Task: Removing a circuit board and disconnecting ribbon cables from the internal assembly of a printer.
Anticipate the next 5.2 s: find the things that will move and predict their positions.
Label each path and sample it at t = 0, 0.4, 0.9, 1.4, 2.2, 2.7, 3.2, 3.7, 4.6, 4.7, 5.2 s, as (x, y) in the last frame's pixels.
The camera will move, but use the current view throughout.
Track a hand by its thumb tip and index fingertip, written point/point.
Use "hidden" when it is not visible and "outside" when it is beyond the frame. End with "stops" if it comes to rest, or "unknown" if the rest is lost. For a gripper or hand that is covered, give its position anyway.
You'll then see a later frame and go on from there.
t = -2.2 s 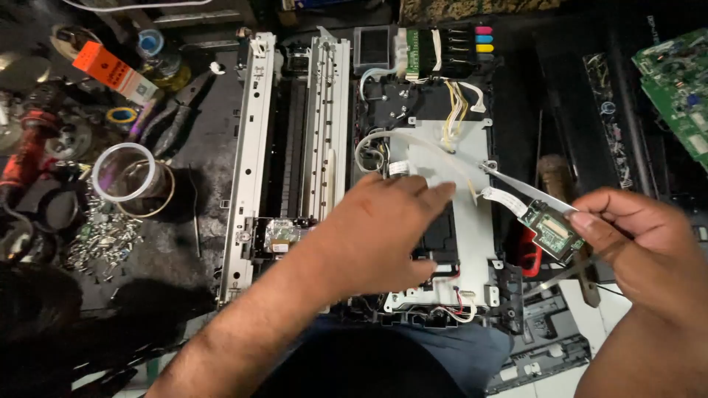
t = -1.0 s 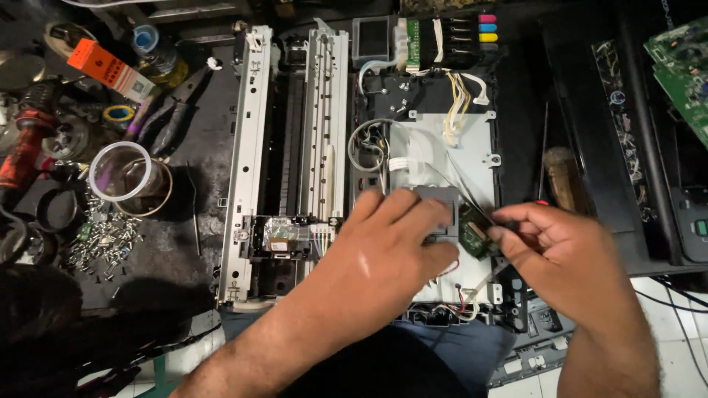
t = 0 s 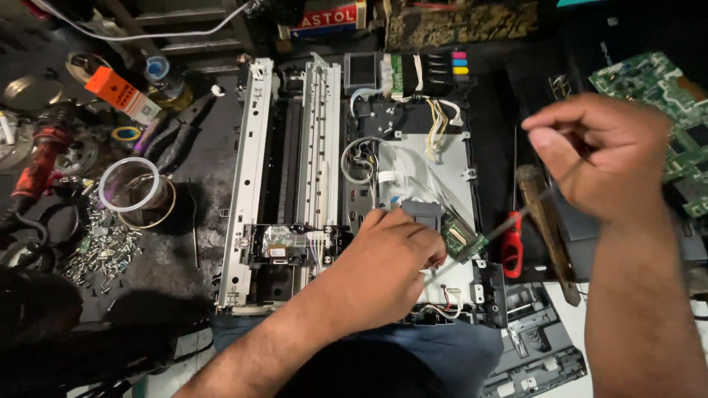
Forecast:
black plastic cover: (423, 217) (419, 219) (398, 218) (404, 232) stops
long translucent encoder strip: (500, 230) (545, 192) (539, 252) hidden hidden hidden hidden hidden hidden hidden hidden
left hand: (411, 274)/(435, 267) (411, 286)/(435, 217) (403, 290)/(439, 205) (435, 283)/(445, 259) (385, 315)/(383, 305) (333, 351)/(336, 331) (340, 349)/(337, 334) (329, 342)/(342, 335) (326, 341)/(341, 338) (322, 342)/(342, 337) (317, 345)/(335, 339)
right hand: (533, 124)/(531, 124) (555, 78)/(537, 84) (501, 68)/(459, 69) (408, 134)/(399, 97) (423, 113)/(402, 85) (367, 98)/(361, 96) (360, 95)/(356, 96) (359, 103)/(352, 101) (354, 100)/(355, 105) (354, 97)/(357, 105) (353, 93)/(352, 102)

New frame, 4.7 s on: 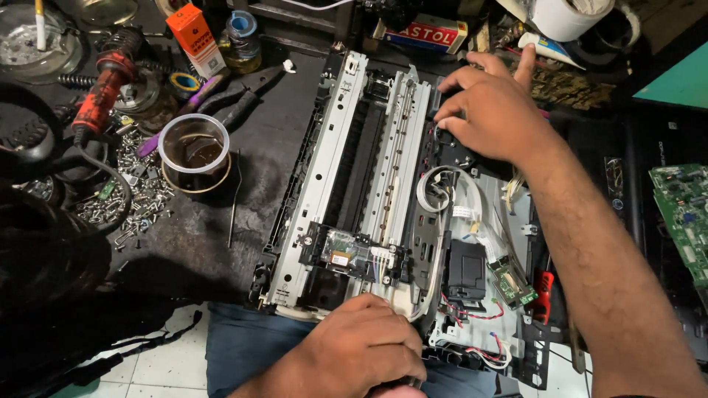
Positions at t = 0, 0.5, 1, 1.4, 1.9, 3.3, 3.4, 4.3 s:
left hand: (424, 383)/(423, 375) (416, 384)/(417, 375) (416, 389)/(415, 378) (418, 382)/(418, 376) (430, 392)/(420, 373) (443, 128)/(445, 112) (450, 127)/(455, 112) (438, 112)/(447, 120)
right hand: (441, 121)/(438, 129) (443, 118)/(437, 125) (445, 120)/(446, 126) (468, 123)/(457, 120) (460, 136)/(458, 128) (513, 141)/(501, 89) (509, 132)/(499, 94) (505, 142)/(510, 102)

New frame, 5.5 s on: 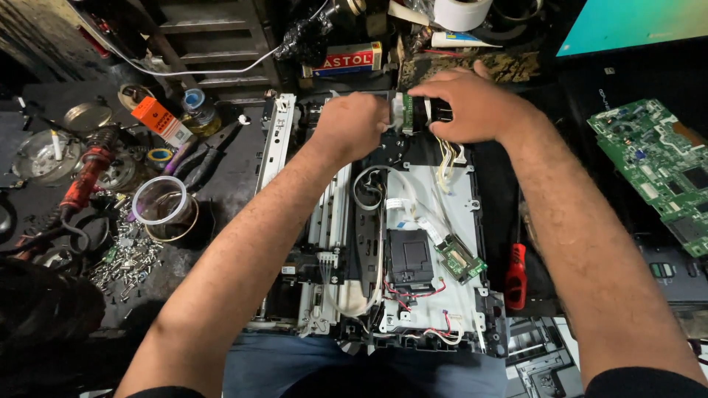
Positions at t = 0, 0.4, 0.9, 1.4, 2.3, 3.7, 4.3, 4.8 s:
small metal spring clip: hidden hidden hidden hidden hidden hidden (245, 323) (306, 315)
left hand: (368, 124)/(377, 126) (364, 125)/(375, 129) (366, 126)/(373, 134) (368, 124)/(374, 135) (361, 117)/(365, 110) (258, 358)/(297, 341) (253, 321)/(267, 314) (288, 316)/(303, 296)
right hand: (435, 125)/(408, 93) (423, 132)/(407, 136) (425, 127)/(408, 132) (426, 130)/(406, 135) (405, 137)/(391, 124) (388, 139)/(364, 133) (384, 307)/(363, 275) (317, 329)/(320, 304)

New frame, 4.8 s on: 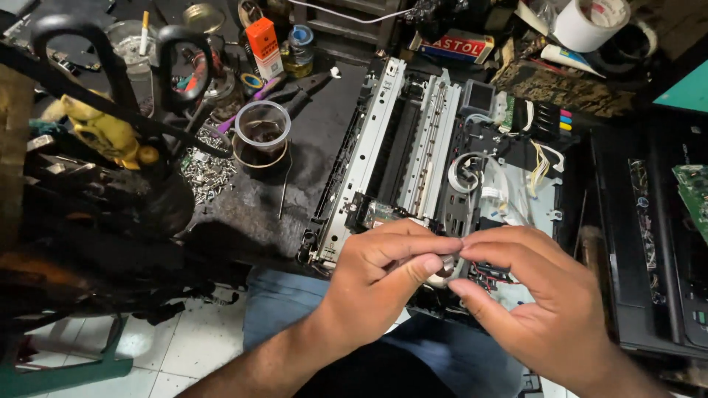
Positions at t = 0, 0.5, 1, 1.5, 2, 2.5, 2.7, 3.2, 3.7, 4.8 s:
black plastic cover: (489, 226) (489, 226) (489, 226) (489, 226) (489, 226) (489, 226) (489, 226) (489, 226) (489, 226) (497, 246)
long translucent encoder strip: hidden hidden hidden hidden hidden hidden hidden hidden (547, 277) (541, 229)
small metal spring clip: (451, 263) (456, 265) (458, 236) (431, 198) (421, 211) (415, 215) (420, 218) hidden hidden hidden
left hand: (441, 258)/(457, 244) (448, 263)/(456, 237) (460, 244)/(468, 236) (430, 264)/(419, 225) (452, 281)/(413, 228) (454, 283)/(412, 223) (459, 282)/(414, 224) (446, 293)/(424, 234) (319, 363)/(294, 362) (323, 338)/(310, 341)
right hand: (452, 279)/(464, 257) (471, 281)/(471, 260) (466, 246)/(459, 238) (433, 203)/(431, 199) (429, 206)/(421, 213) (427, 215)/(412, 215) (444, 232)/(416, 203) (497, 264)/(476, 191) (619, 334)/(604, 328) (505, 289)/(489, 215)

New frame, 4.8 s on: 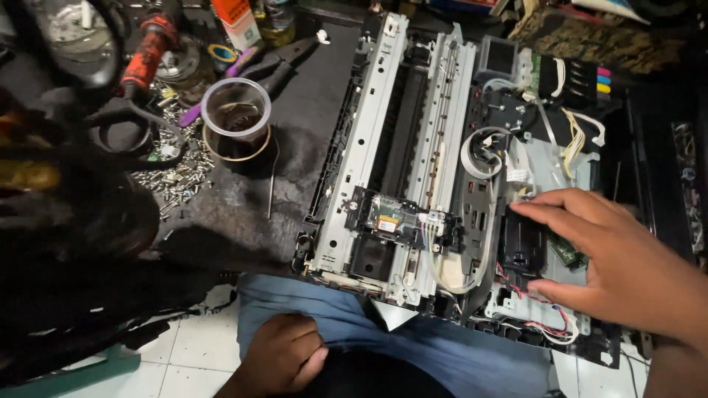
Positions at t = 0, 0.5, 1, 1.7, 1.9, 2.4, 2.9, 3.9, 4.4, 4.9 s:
black plastic cover: (524, 243) (573, 238) outside outside (706, 314) (698, 316) (699, 324) (702, 370) (586, 352) (691, 349)
left hand: (326, 350)/(312, 353) (325, 363)/(325, 365) (417, 287)/(438, 290) (440, 275)/(443, 289) (432, 283)/(429, 285) (447, 284)/(452, 282) (443, 282)/(445, 279) (430, 267)/(433, 275) (436, 254)/(434, 269) (429, 254)/(427, 273)
right hand: (533, 289)/(513, 203) (578, 281)/(583, 180) outside outside/(671, 254) (698, 249)/(651, 261) (694, 259)/(647, 265) (704, 282)/(674, 259) (686, 356)/(627, 325) (590, 387)/(493, 284) outside/(617, 320)

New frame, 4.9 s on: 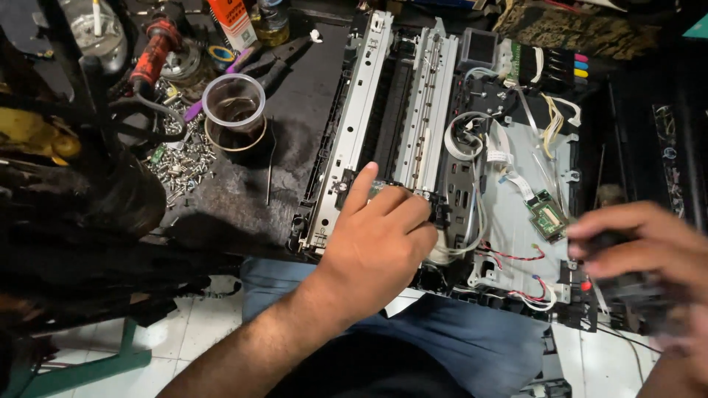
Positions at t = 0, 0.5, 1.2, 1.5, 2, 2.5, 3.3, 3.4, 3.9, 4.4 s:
black plastic cover: (631, 282) (617, 273) (514, 260) (501, 261) (505, 259) (509, 262) (574, 284) (595, 293) (619, 302) (632, 317)
left hand: (414, 225)/(412, 243) (425, 228)/(419, 243) (427, 231)/(430, 242) (431, 226)/(429, 236) (423, 234)/(424, 240) (422, 240)/(425, 244) (418, 244)/(416, 255) (414, 248)/(412, 258) (414, 246)/(413, 265) (506, 301)/(505, 305)
right hand: (658, 329)/(585, 276) (654, 258)/(617, 267) (479, 262)/(474, 251) (474, 262)/(473, 257) (478, 256)/(480, 257) (480, 252)/(481, 254) (519, 314)/(520, 243) (542, 324)/(535, 236) (561, 331)/(555, 248) (586, 334)/(584, 248)

